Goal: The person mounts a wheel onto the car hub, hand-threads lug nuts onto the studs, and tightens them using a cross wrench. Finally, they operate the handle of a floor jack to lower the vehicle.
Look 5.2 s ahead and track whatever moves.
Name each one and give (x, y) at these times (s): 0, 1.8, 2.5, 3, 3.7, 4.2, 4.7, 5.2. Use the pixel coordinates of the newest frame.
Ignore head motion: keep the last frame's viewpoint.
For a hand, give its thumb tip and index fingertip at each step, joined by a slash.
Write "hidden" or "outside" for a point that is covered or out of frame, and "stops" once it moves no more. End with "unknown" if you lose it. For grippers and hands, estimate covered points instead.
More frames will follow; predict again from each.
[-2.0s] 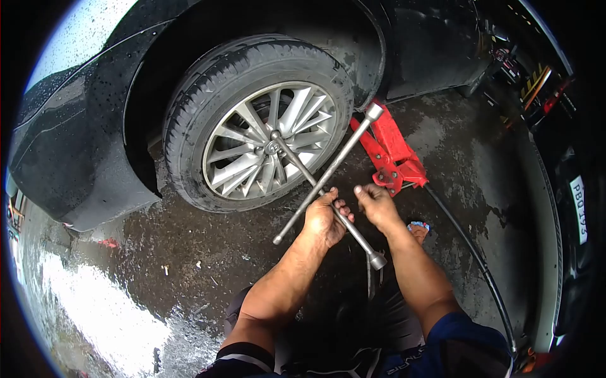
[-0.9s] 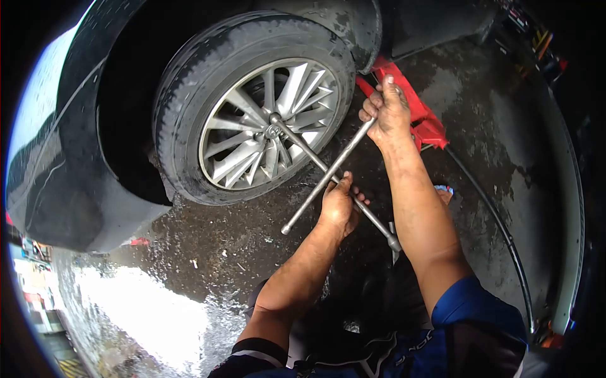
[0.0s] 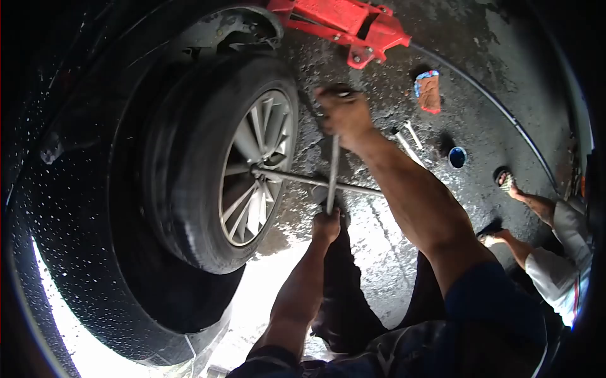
steel cross lug wrench: (332, 185) (330, 181) (332, 178) (337, 171) (331, 179) (348, 167) (336, 161) (337, 158)
car wheel with silver alloy rim: (249, 170) (250, 158) (252, 157) (250, 160) (251, 159) (255, 151) stops
left hand: (338, 206)/(330, 211) (324, 215)/(324, 215) (336, 199)/(332, 210) (341, 188)/(337, 188) (331, 197)/(326, 206) (345, 193)/(340, 197) (344, 178)/(339, 180) (339, 183)/(334, 193)
right hand: (326, 102)/(330, 104) (325, 118)/(327, 123) (331, 97)/(335, 105) (337, 107)/(340, 113) (329, 105)/(334, 113) (355, 83)/(362, 92) (323, 101)/(334, 105) (335, 73)/(339, 78)

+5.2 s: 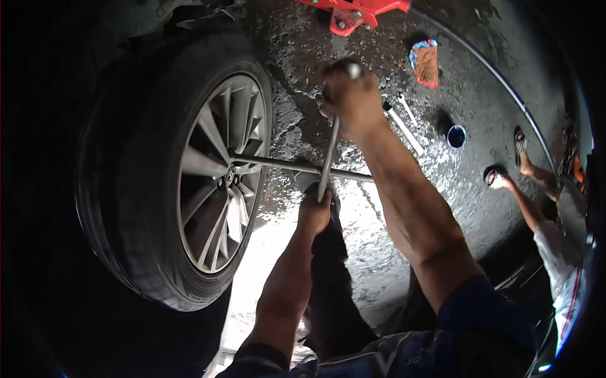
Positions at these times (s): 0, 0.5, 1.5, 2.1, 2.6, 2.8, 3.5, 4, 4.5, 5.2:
steel cross lug wrench: (326, 172) (332, 171) (324, 170) (324, 174) (401, 159) (419, 145) (424, 163) (437, 171) (463, 200) (484, 197)
left hand: (329, 189)/(324, 198) (334, 201)/(329, 198) (324, 199)/(316, 205) (315, 214)/(293, 208) (210, 264)/(199, 295) (181, 250)/(161, 297) (252, 258)/(239, 270) (403, 74)/(380, 64) (305, 235)/(296, 236) (405, 192)/(393, 184)
right hand: (319, 66)/(325, 72) (332, 78)/(339, 87) (324, 73)/(328, 80) (317, 179)/(318, 172) (390, 162)/(395, 160) (408, 147)/(412, 147) (417, 162)/(420, 157) (429, 170)/(428, 161) (458, 207)/(460, 197) (479, 206)/(478, 208)

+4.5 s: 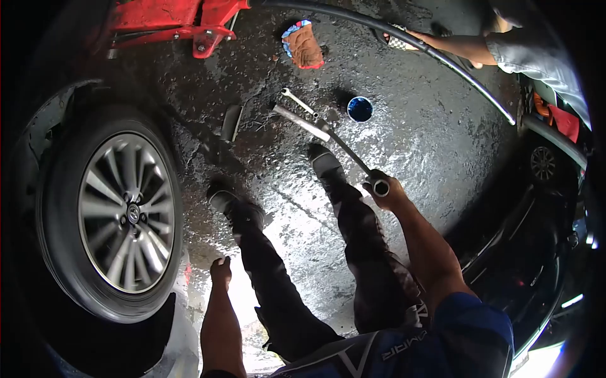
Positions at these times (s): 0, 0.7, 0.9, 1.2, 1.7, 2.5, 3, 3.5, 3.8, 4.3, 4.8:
steel cross lug wrench: (372, 176) (423, 162) (419, 154) (409, 150) (402, 147) stops
long black floor jack handle: (417, 43) (417, 43) (417, 43) (417, 43) (417, 43) (424, 40) (499, 20) hidden hidden hidden hidden
dark flat block with a pale edge: (231, 123) (231, 123) (231, 123) (231, 123) (233, 119) (279, 126) stops
left hand: (228, 252)/(224, 254) (299, 187)/(285, 183) (278, 157)/(260, 153) (258, 133)/(245, 127) (253, 135)/(236, 128) (285, 169)/(274, 165) (245, 245)/(233, 243) (260, 305)/(250, 299) (287, 332)/(262, 317) (306, 344)/(280, 328) (297, 331)/(274, 313)
right hand: (368, 185)/(369, 174) (420, 174)/(419, 177) (413, 164)/(412, 166) (400, 160)/(400, 161) (392, 157)/(392, 158) (509, 104)/(488, 91) (573, 128)/(565, 108) unknown

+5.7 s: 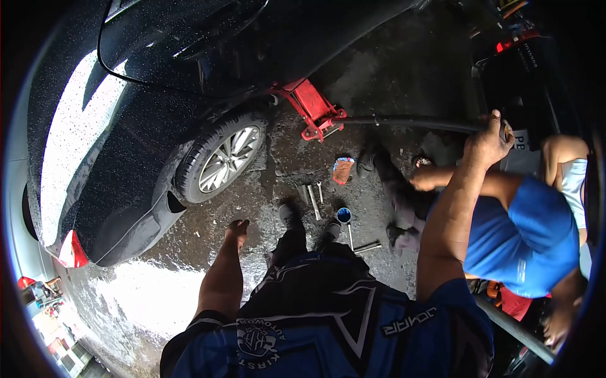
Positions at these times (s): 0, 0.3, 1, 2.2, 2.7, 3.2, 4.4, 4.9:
long black floor jack handle: (417, 122) (418, 122) (417, 121) (404, 107) (402, 104) (411, 110) (438, 113) (432, 109)
left hand: (248, 218)/(245, 221) (239, 222)/(241, 214) (261, 184)/(264, 178) (461, 137)/(464, 120) (459, 132)/(463, 114) (474, 136)/(474, 116) (474, 149)/(474, 128) (474, 148)/(472, 125)
right hand: (497, 109)/(504, 118) (496, 105)/(503, 117) (502, 126)/(503, 137) (497, 130)/(499, 132) (499, 120)/(500, 125) (500, 131)/(501, 131) (499, 132)/(500, 137) (500, 128)/(500, 131)

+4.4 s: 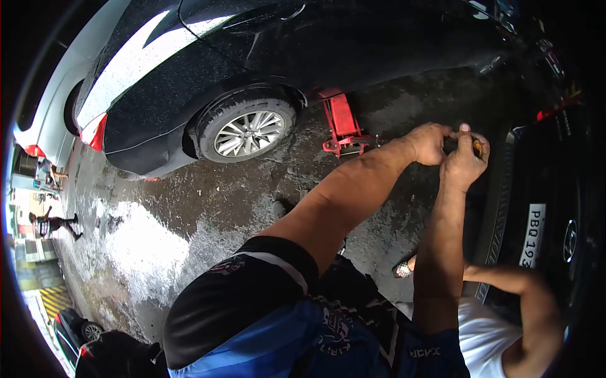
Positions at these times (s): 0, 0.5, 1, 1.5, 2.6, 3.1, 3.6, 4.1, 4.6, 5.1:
long black floor jack handle: (440, 145) (431, 138) (408, 137) (405, 135) (415, 132) (418, 133) (422, 132) (426, 133) stops
right hand: (465, 124)/(468, 132) (465, 118)/(468, 125) (464, 112)/(465, 117) stops

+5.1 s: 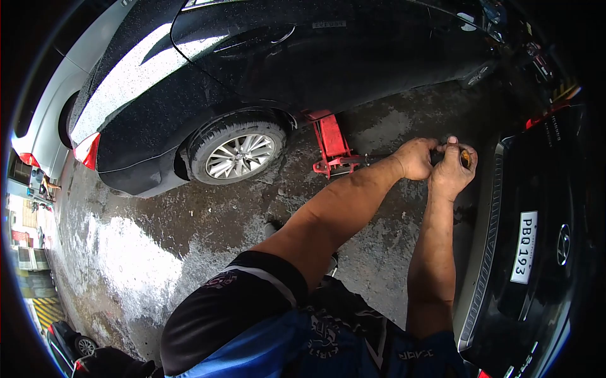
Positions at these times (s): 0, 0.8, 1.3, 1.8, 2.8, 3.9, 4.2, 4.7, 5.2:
long black floor jack handle: (415, 159) (433, 159) (434, 159) (434, 159) (433, 159) (425, 151) (417, 157) (411, 157) (411, 157)
left hand: (433, 170)/(435, 149) (436, 168)/(440, 152) (438, 168)/(440, 153) (439, 166)/(440, 152) (438, 168)/(440, 152) (404, 118)/(420, 119) (426, 165)/(437, 149) stops

